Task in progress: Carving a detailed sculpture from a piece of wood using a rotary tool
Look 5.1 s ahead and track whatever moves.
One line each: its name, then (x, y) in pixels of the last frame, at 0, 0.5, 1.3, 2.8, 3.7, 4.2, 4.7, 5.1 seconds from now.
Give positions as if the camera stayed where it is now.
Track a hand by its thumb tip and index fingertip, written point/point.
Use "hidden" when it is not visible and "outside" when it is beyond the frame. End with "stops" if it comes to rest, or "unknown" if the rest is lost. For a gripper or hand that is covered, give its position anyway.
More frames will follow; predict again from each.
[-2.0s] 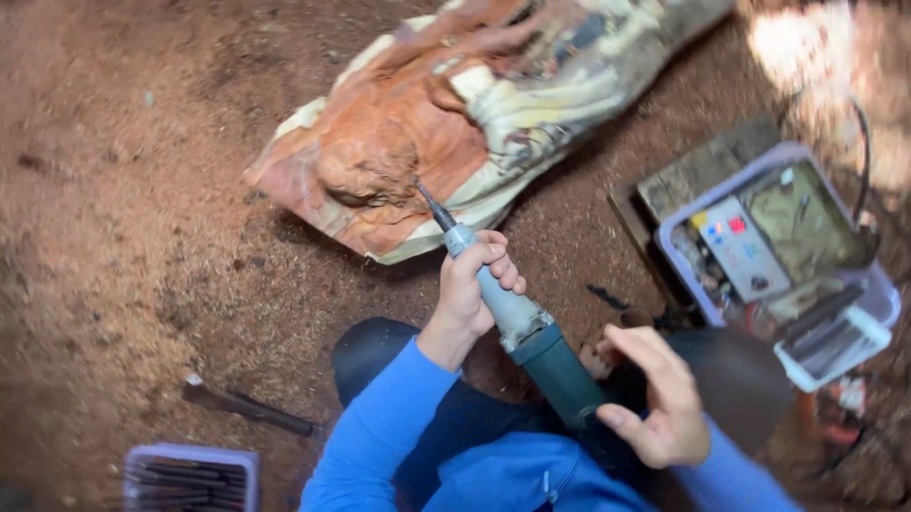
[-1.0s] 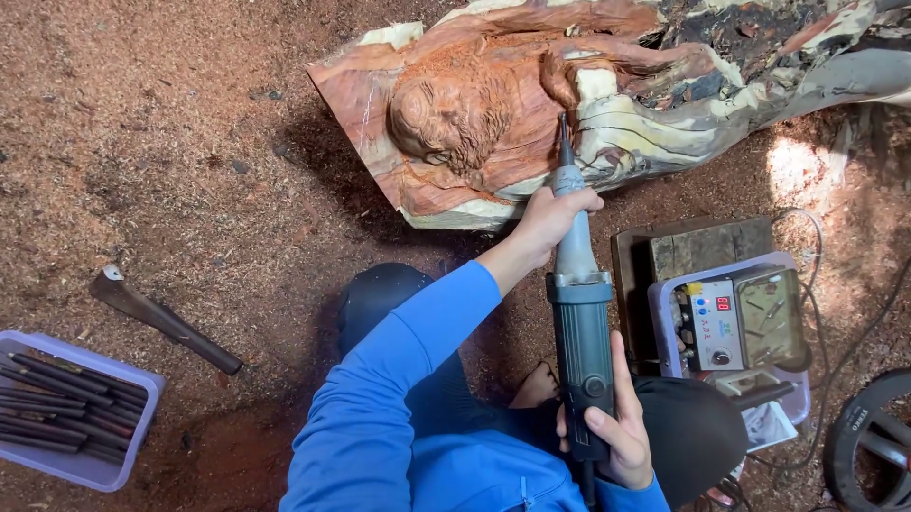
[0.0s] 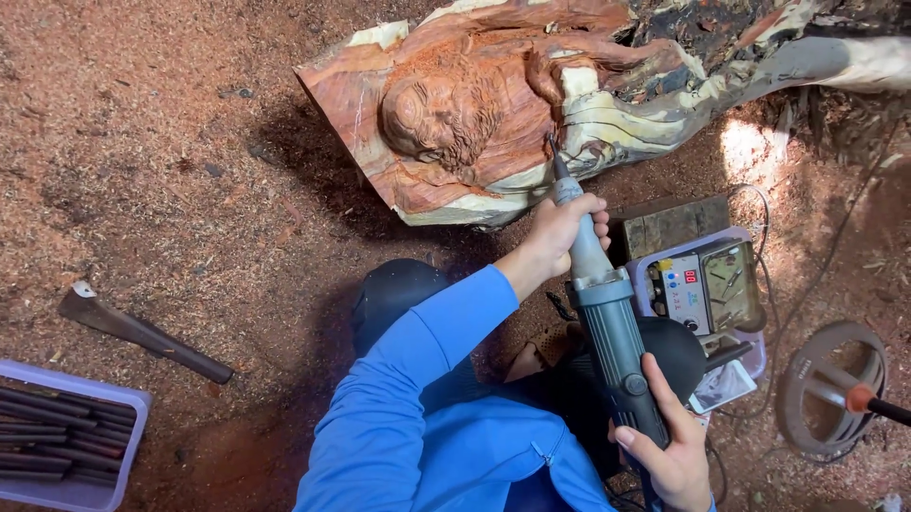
teal and grey rotary grinder: (604, 296) (605, 291) (600, 286) (606, 282) (601, 288) (600, 288) (609, 321) (598, 291)
left hand: (601, 202)/(599, 204) (603, 200)/(603, 202) (601, 193)/(604, 200) (606, 191)/(606, 196) (603, 200)/(599, 199) (601, 203)/(599, 203) (624, 207)/(609, 199) (614, 186)/(602, 200)
right hand: (622, 436)/(645, 357) (626, 433)/(651, 354) (614, 428)/(641, 349) (621, 424)/(648, 345) (626, 430)/(648, 346) (624, 432)/(644, 347) (658, 355)/(639, 280) (636, 297)/(618, 247)

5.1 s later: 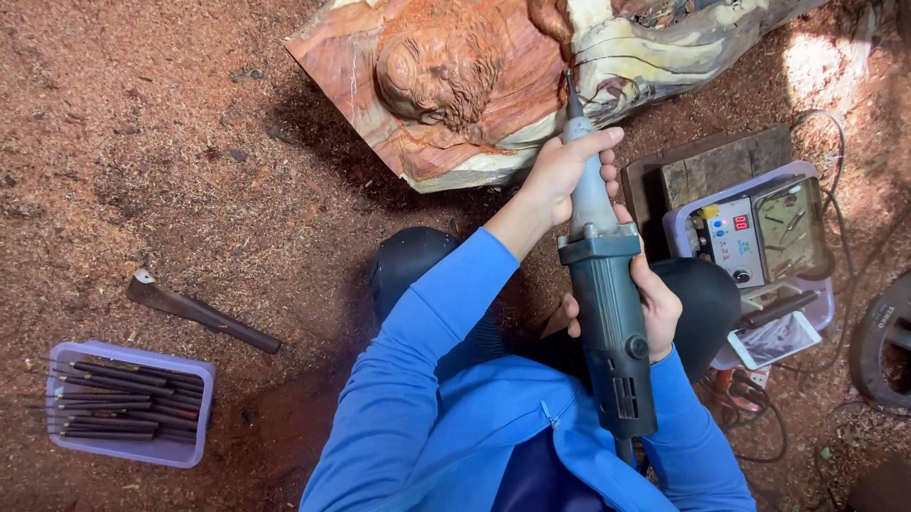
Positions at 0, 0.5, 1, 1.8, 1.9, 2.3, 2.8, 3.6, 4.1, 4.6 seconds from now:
teal and grey rotary grinder: (601, 253) (595, 250) (592, 253) (587, 257) (586, 253) stops
left hand: (618, 135)/(606, 152) (609, 136)/(596, 149) (601, 143)/(589, 148) (600, 148)/(586, 148) (600, 146)/(585, 148) (602, 143)/(590, 146) (590, 143)/(587, 144) (602, 135)/(599, 140) (599, 137)/(597, 141) (592, 139)/(591, 142)
right hand: (638, 258)/(620, 204) (639, 251)/(607, 209) (634, 250)/(604, 210) (636, 249)/(577, 231) (633, 250)/(582, 225) (630, 250)/(587, 221) (621, 253)/(598, 208) (618, 340)/(630, 247) (622, 339)/(629, 246) (626, 336)/(627, 246)

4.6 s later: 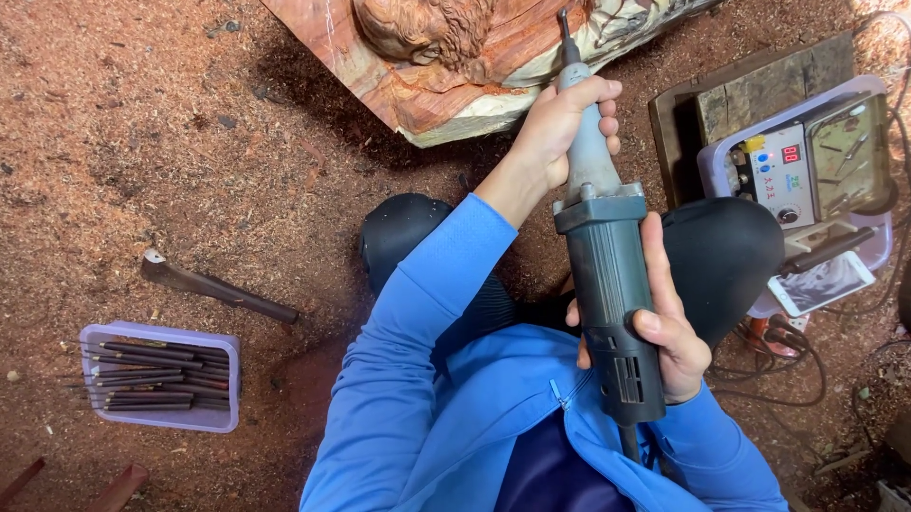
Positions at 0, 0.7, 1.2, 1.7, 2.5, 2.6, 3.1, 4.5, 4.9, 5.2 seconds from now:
left hand: (611, 85)/(611, 89) (597, 86)/(598, 96) (583, 93)/(583, 100) (574, 100)/(567, 98) (577, 94)/(577, 98) (575, 95)/(578, 99) (571, 99)/(573, 103) (573, 100)/(574, 104) (564, 103)/(563, 106) (568, 96)/(568, 102)
right hand: (641, 321)/(649, 214) (658, 314)/(649, 206) (660, 313)/(640, 207) (660, 331)/(632, 218) (628, 348)/(646, 259) (632, 340)/(646, 258) (630, 318)/(643, 254) (626, 345)/(641, 263) (636, 338)/(641, 250) (640, 337)/(643, 250)

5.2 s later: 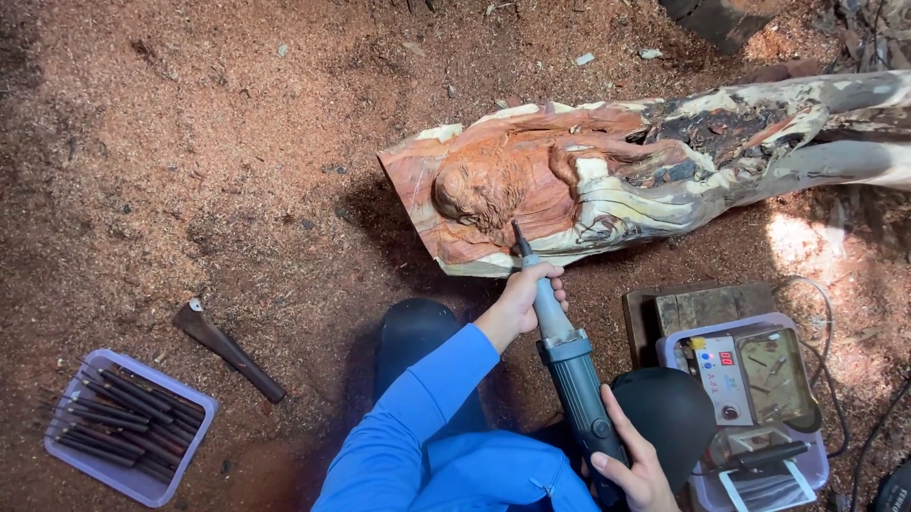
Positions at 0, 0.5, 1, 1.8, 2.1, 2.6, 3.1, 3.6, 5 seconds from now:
teal and grey rotary grinder: (567, 351) (567, 350) (566, 351) (569, 354) (570, 355) (568, 354) (578, 361) (592, 346) (586, 341)
left hand: (557, 270)/(557, 274) (553, 271)/(554, 273) (552, 272)/(553, 276) (557, 276)/(557, 279) (559, 277)/(559, 280) (554, 275)/(553, 279) (578, 282)/(576, 280) (568, 265)/(568, 271) (566, 265)/(565, 267)
right hand: (597, 466)/(603, 393) (602, 463)/(607, 387) (602, 464)/(608, 388) (603, 468)/(610, 393) (604, 468)/(611, 393) (603, 468)/(608, 392) (601, 481)/(617, 407) (636, 468)/(649, 402) (625, 461)/(638, 397)

